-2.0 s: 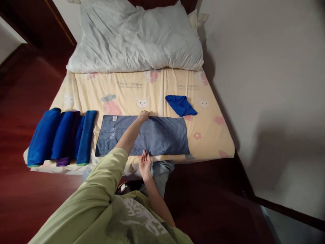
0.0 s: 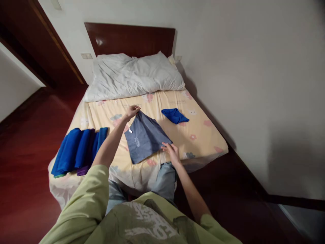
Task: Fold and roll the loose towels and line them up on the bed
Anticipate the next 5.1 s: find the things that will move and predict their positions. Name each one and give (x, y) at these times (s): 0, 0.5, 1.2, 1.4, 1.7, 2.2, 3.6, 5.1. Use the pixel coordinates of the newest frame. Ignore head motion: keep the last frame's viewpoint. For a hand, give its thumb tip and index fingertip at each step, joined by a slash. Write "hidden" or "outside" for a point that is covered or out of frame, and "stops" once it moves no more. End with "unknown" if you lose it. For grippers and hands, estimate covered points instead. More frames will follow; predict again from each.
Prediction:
gray-blue towel: (146, 138) (138, 117) (133, 122) (135, 131) (138, 142) (128, 113) (137, 150) (138, 147)
left hand: (141, 109)/(140, 110) (104, 91)/(103, 90) (87, 100)/(85, 99) (87, 117)/(86, 115) (96, 128)/(96, 127) (90, 98)/(91, 99) (115, 163)/(116, 163) (120, 132)/(122, 133)
right hand: (166, 143)/(166, 146) (170, 104)/(177, 113) (168, 100)/(172, 108) (172, 112)/(177, 117) (170, 120)/(175, 122) (155, 99)/(160, 103) (159, 153)/(159, 154) (147, 127)/(146, 128)

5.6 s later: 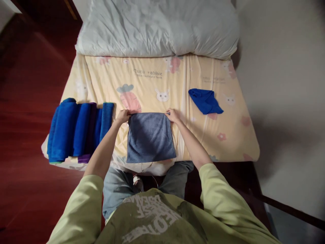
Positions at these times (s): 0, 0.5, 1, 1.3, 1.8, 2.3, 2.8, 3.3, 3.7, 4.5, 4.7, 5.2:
gray-blue towel: (150, 138) (150, 137) (159, 176) (164, 225) (160, 150) (153, 128) stops
left hand: (130, 116)/(131, 116) (129, 113)/(129, 112) (110, 157)/(108, 149) (85, 222)/(87, 198) (131, 116)/(127, 113) (137, 103)/(135, 102) (147, 120)/(144, 112) (147, 112)/(141, 104) (149, 134)/(147, 125) (144, 141)/(143, 131) (145, 148)/(145, 138) (145, 148)/(145, 138)
right hand: (165, 114)/(165, 113) (168, 113)/(167, 113) (206, 157)/(202, 145) (242, 222)/(228, 187) (191, 121)/(192, 116) (169, 105)/(170, 105) (160, 119)/(163, 111) (163, 113)/(168, 106) (160, 132)/(162, 124) (162, 141)/(164, 132) (162, 147)/(163, 137) (161, 147)/(162, 137)

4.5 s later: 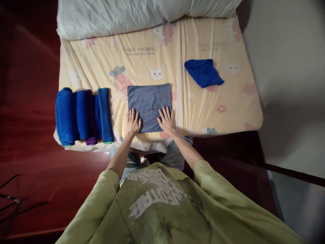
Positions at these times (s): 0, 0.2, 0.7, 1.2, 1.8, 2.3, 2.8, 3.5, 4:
gray-blue towel: (150, 108) (151, 108) (151, 108) (150, 112) (149, 118) (149, 118) (150, 116) stops
left hand: (141, 121)/(139, 112) (143, 127)/(142, 119) (143, 128)/(142, 119) (133, 139)/(137, 132) (127, 142)/(134, 134) (128, 141)/(132, 135) (128, 136)/(129, 132) (128, 131)/(129, 131) (127, 128)/(129, 129)
right hand: (158, 120)/(159, 110) (159, 125)/(159, 116) (158, 125)/(158, 115) (169, 136)/(166, 128) (171, 138)/(164, 132) (174, 137)/(168, 133) (173, 131)/(170, 130) (172, 126)/(175, 131) (171, 124)/(174, 129)

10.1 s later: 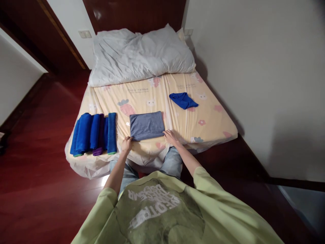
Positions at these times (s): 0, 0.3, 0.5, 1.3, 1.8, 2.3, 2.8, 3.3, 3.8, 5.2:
left hand: (130, 142)/(133, 137) (131, 141)/(135, 138) (131, 140)/(134, 138) (129, 148)/(134, 144) (128, 148)/(133, 143) (130, 143)/(131, 140) (130, 138)/(130, 139) stops
right hand: (165, 135)/(161, 133) (165, 137)/(161, 134) (166, 136)/(160, 134) (168, 142)/(160, 141) (168, 142)/(161, 141) (165, 137)/(162, 135) (163, 132)/(164, 134) stops

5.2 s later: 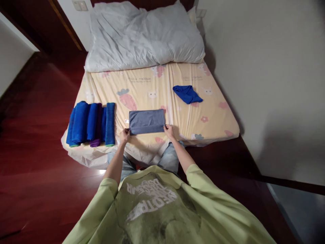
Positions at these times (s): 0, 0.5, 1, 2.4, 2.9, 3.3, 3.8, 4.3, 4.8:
left hand: (129, 130)/(129, 130) (129, 131)/(129, 130) (129, 130)/(129, 130) (134, 136)/(133, 130) (131, 133)/(133, 128) (130, 129)/(132, 125) (128, 134)/(132, 131) (129, 129)/(130, 128) (130, 129)/(130, 128)

